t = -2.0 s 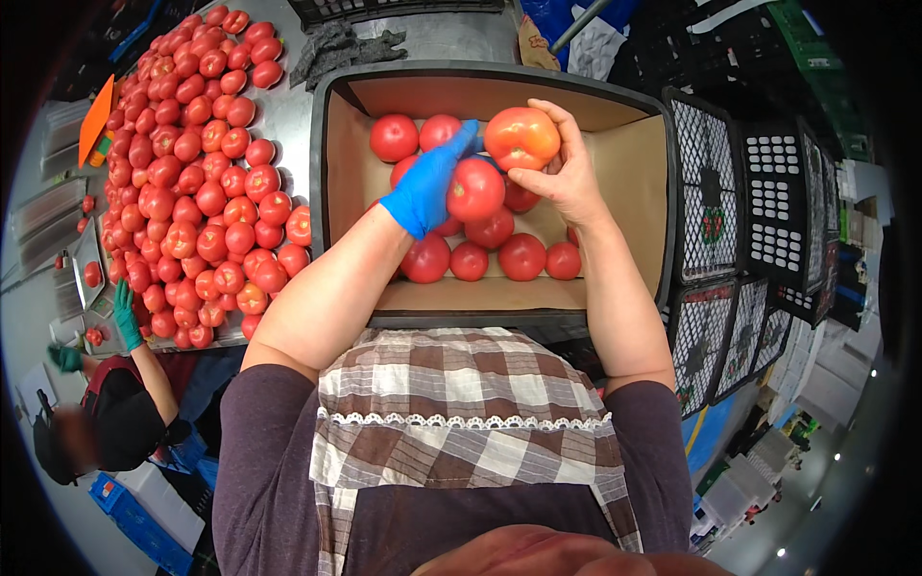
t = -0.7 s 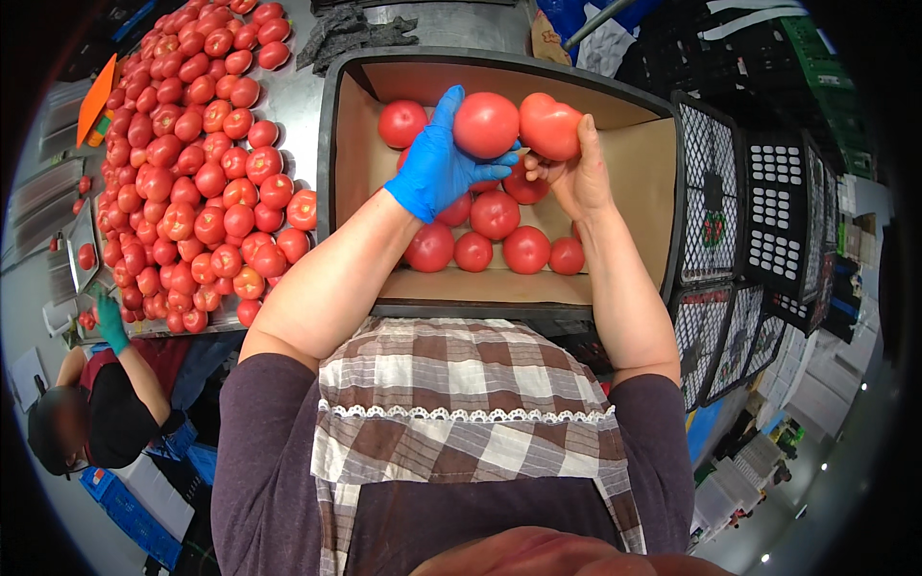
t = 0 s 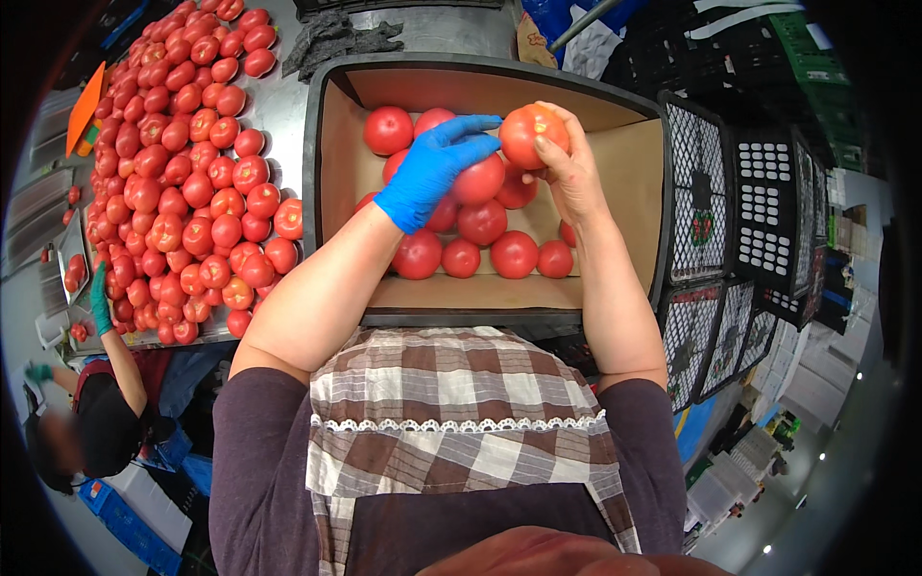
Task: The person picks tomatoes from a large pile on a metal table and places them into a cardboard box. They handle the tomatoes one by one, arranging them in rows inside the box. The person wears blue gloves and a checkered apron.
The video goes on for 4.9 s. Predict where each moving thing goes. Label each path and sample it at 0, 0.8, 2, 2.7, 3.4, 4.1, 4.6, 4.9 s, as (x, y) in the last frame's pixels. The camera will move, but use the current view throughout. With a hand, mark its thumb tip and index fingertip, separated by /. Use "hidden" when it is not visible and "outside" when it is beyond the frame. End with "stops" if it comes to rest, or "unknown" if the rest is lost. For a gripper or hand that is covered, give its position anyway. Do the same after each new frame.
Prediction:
pinkish-red tomato: (477, 177) (480, 185) (484, 178) (490, 192) (495, 192) (497, 196) (506, 192) (515, 150)
orange-red tomato with a yellow patch: (533, 137) (529, 134) (532, 128) (541, 142) (533, 128) (542, 130) (532, 130) (511, 90)
left hand: (489, 133)/(499, 123) (493, 139)/(506, 128) (491, 128)/(505, 123) (505, 141)/(515, 146) (520, 145)/(518, 115) (528, 160)/(519, 109) (518, 129)/(540, 137) (495, 92)/(526, 106)
right hand: (545, 129)/(537, 105) (511, 166)/(543, 94) (534, 153)/(543, 96) (553, 135)/(542, 106) (574, 119)/(546, 92) (558, 141)/(556, 88) (536, 157)/(546, 88) (559, 113)/(550, 93)

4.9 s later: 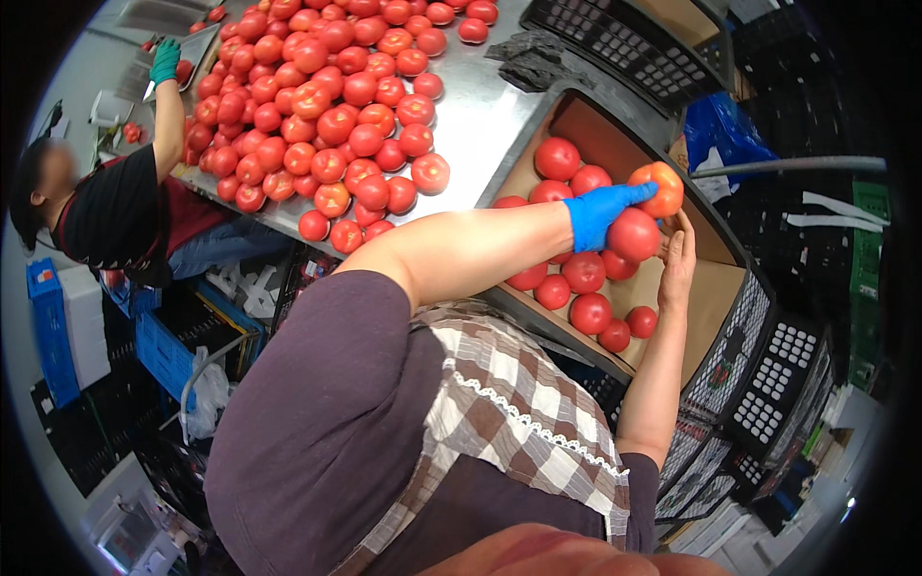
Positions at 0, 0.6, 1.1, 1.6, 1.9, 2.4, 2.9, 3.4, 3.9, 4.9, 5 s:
pinkish-red tomato: (634, 235) (349, 97) (282, 58) (301, 42) hidden hidden hidden hidden hidden hidden hidden
orange-red tomato with a yellow patch: (657, 190) (333, 56) (275, 27) (299, 7) stops
smooth orange tomato: (621, 262) (621, 262) (633, 259) (588, 259) (600, 228) (575, 207) (509, 135) (501, 158) (491, 231) (266, 35) (242, 33)
ribbed red tomato: hidden (548, 229) (548, 229) (548, 229) (548, 229) (548, 229) (525, 211) (569, 191) (561, 219) hidden hidden
left hand: (654, 187)/(662, 209) (320, 62)/(343, 57) (270, 32)/(262, 35) (293, 21)/(280, 12) (547, 178)/(553, 179) (555, 167)/(573, 167) (497, 97)/(530, 116) (507, 111)/(528, 125) (554, 195)/(567, 219) (277, 31)/(275, 21) (263, 34)/(257, 29)
right hand: (678, 227)/(676, 208) (646, 241)/(651, 232) (629, 268)/(651, 249) (574, 267)/(607, 248) (583, 242)/(630, 204) (553, 237)/(606, 187) (525, 222)/(559, 189) (603, 195)/(581, 182) (631, 236)/(575, 215) (602, 228)/(597, 227) (598, 231)/(598, 225)

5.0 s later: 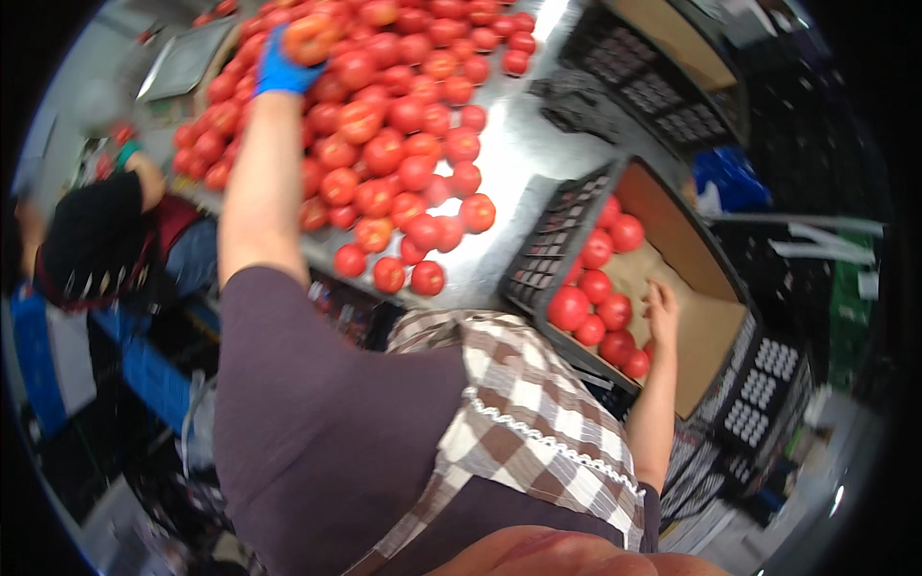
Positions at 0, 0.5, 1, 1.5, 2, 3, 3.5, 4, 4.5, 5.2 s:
large lobed red tomato: (625, 232) (645, 234) (644, 237) (698, 258) (734, 256) (726, 249) (718, 249) (720, 254) (738, 253) (744, 258)
black plastic crate with white bottom liner: (655, 72) (655, 72) (655, 72) (655, 72) (675, 61) (677, 74) (671, 80) (662, 79) (662, 85) (673, 107)
left hand: (331, 46)/(323, 39) (257, 66)/(240, 65) (551, 120)/(555, 93) (652, 249)/(660, 200) (653, 58)/(648, 19) (627, 101)/(638, 81) (626, 109)/(638, 85) (631, 84)/(641, 51) (655, 53)/(650, 28) (678, 262)/(703, 209)
right hand: (651, 287)/(647, 280) (611, 231)/(645, 215) (614, 236)/(638, 217) (693, 244)/(651, 219) (693, 255)/(676, 229) (684, 268)/(669, 243) (681, 270)/(663, 245) (678, 277)/(665, 251) (709, 295)/(678, 262) (716, 269)/(675, 235)

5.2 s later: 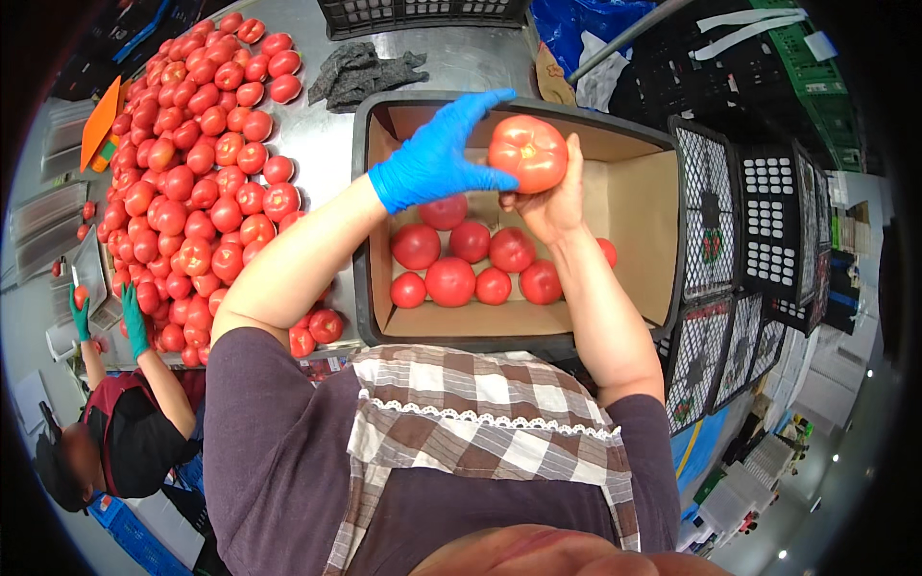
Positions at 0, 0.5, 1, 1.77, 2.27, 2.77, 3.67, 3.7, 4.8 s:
large lobed red tomato: (527, 154) (489, 166) (366, 117) (414, 166) (452, 224) (412, 175) (365, 134) (362, 138) (466, 219)
large red tomato: (442, 210) (441, 201) (440, 194) (495, 154) (495, 167) (633, 281) hidden hidden hidden
deep red tomato: (424, 156) (424, 156) (424, 156) (424, 156) (424, 156) (424, 156) (424, 156) (424, 156) (542, 192)
left hand: (509, 174)/(509, 93) (506, 216)/(472, 111) (347, 129)/(364, 100) (365, 118)/(410, 117) (466, 167)/(478, 168) (418, 121)/(449, 140) (321, 115)/(385, 102) (312, 119)/(377, 103) (474, 159)/(496, 165)
right hand: (578, 139)/(506, 136) (552, 141)/(493, 122) (446, 204)/(440, 164) (529, 131)/(483, 145) (533, 153)/(499, 163) (614, 302)/(648, 264) (545, 197)/(550, 160) (509, 188)/(509, 147) (532, 212)/(549, 151)

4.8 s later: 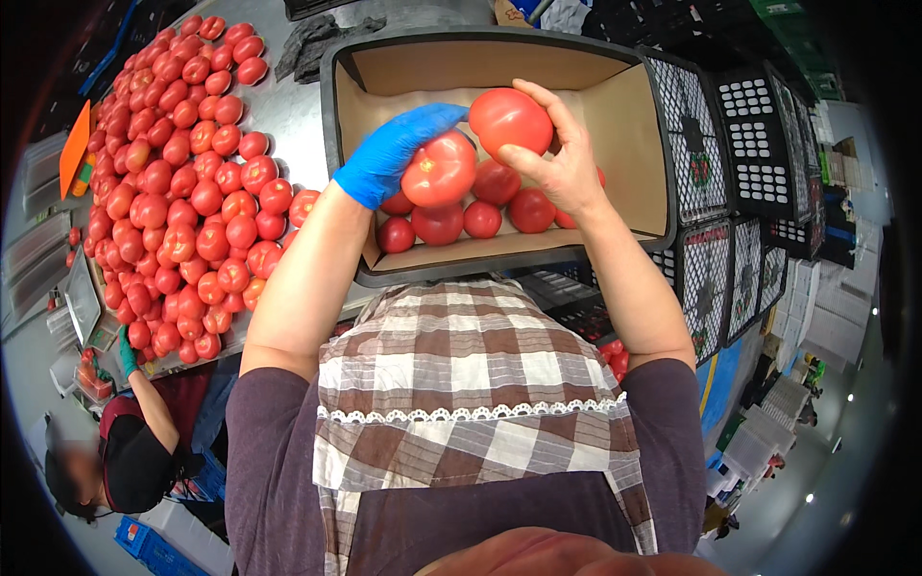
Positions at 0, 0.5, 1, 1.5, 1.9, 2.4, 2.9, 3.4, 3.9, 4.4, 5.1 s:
large lobed red tomato: (439, 168) (443, 174) (437, 160) (297, 139) (214, 192) (171, 266) (172, 266) hidden hidden hidden hidden
deep red tomato: (510, 124) (508, 125) (530, 117) (555, 112) (567, 111) (581, 111) (536, 124) (580, 117) (679, 339) (648, 340) hidden
round red tomato: (496, 181) (496, 181) (496, 181) (496, 181) (496, 181) (496, 181) (496, 181) (496, 181) (520, 173) (525, 172) (723, 288)
plump red tomato: (532, 210) (532, 210) (532, 210) (532, 210) (532, 210) (532, 210) (532, 210) (532, 210) (532, 210) (532, 210) (557, 209)
left hand: (443, 108)/(465, 116) (462, 119)/(477, 133) (426, 92)/(468, 122) (251, 136)/(292, 107) (203, 196)/(217, 166) (153, 263)/(153, 268) (167, 260)/(152, 265) (251, 143)/(221, 124) (506, 185)/(532, 147) (520, 193)/(542, 153) (727, 289)/(731, 258)
right hand: (503, 145)/(514, 93) (555, 105)/(490, 129) (567, 110)/(519, 104) (588, 104)/(543, 102) (596, 103)/(559, 101) (604, 109)/(574, 98) (517, 151)/(551, 98) (603, 139)/(595, 87) (684, 339)/(691, 336) (640, 349)/(652, 354) (688, 288)/(745, 290)

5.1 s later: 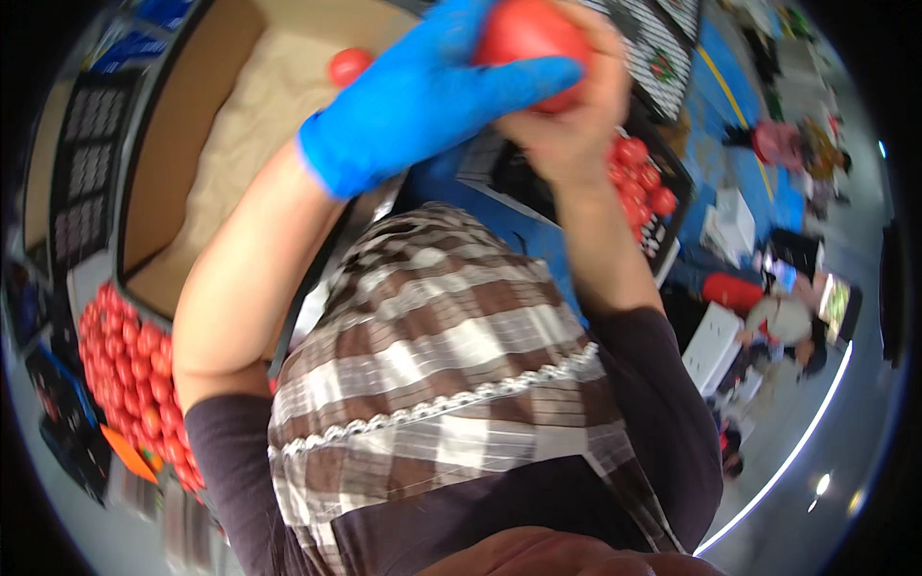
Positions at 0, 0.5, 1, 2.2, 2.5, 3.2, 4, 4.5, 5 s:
plump red tomato: (348, 149) (350, 150) (249, 153) (323, 181) (307, 175) (273, 203) (281, 285) (227, 345) (246, 464)
small red tomato: (375, 106) (375, 106) (380, 105) (313, 30) (324, 36) (285, 96) (211, 235) (167, 340) (232, 483)
small red tomato: (350, 68) (350, 68) (358, 71) (313, 92) (298, 93) (235, 129) (272, 176) (180, 272) hidden
left hand: (517, 59)/(505, 6) (347, 174)/(350, 123) (205, 161)/(251, 126) (291, 127)/(327, 115) (284, 125)/(290, 99) (208, 170)/(262, 123) (193, 281)/(251, 201) (170, 389)/(165, 316) (233, 487)/(229, 479)
right hand: (500, 95)/(574, 18) (608, 122)/(626, 101) (400, 97)/(354, 89) outside/(265, 60) outside/(289, 41) (303, 135)/(272, 57) (250, 259)/(165, 230) (248, 193)/(186, 161) (302, 116)/(284, 107)

